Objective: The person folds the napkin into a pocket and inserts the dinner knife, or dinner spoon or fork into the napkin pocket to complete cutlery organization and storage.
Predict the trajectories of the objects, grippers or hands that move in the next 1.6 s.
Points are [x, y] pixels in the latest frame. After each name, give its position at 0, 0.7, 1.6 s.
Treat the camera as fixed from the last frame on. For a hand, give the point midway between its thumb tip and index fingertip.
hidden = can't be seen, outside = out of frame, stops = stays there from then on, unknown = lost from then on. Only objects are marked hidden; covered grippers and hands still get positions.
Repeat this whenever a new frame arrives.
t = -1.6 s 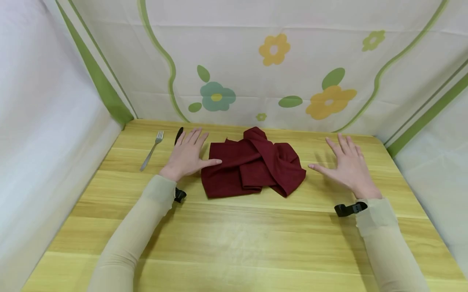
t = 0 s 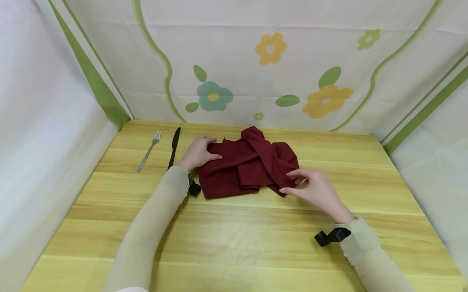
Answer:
dark red cloth napkin: [251, 165] [252, 159] [254, 155]
left hand: [219, 148] [219, 145] [216, 133]
right hand: [285, 185] [299, 175] [327, 145]

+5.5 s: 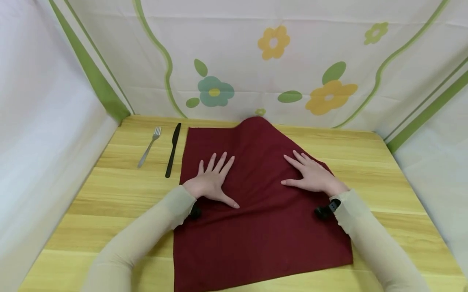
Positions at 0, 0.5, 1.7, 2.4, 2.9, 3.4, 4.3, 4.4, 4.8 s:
right hand: [285, 170] [321, 157] [319, 158] [324, 183] [334, 149] [335, 160] [328, 147] [326, 144] [317, 131]

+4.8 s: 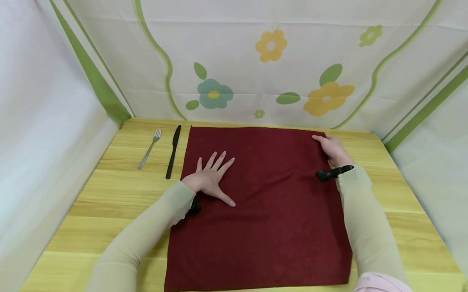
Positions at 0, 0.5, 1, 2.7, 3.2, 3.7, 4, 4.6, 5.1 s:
right hand: [315, 132] [311, 135] [305, 168] [359, 241] [293, 163] [274, 172] [283, 174] [302, 200] [304, 182]

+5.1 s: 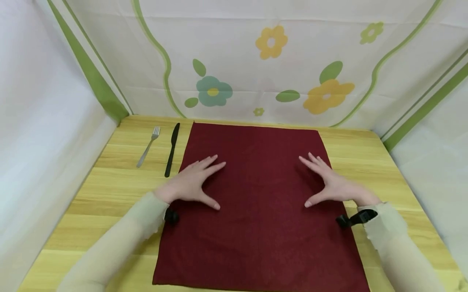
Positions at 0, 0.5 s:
left hand: [222, 185] [212, 138]
right hand: [304, 180] [319, 136]

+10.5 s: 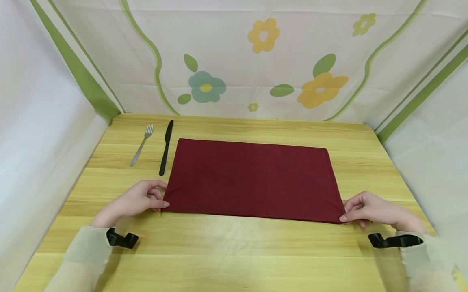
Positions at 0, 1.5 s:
left hand: [167, 198] [182, 135]
right hand: [350, 222] [327, 147]

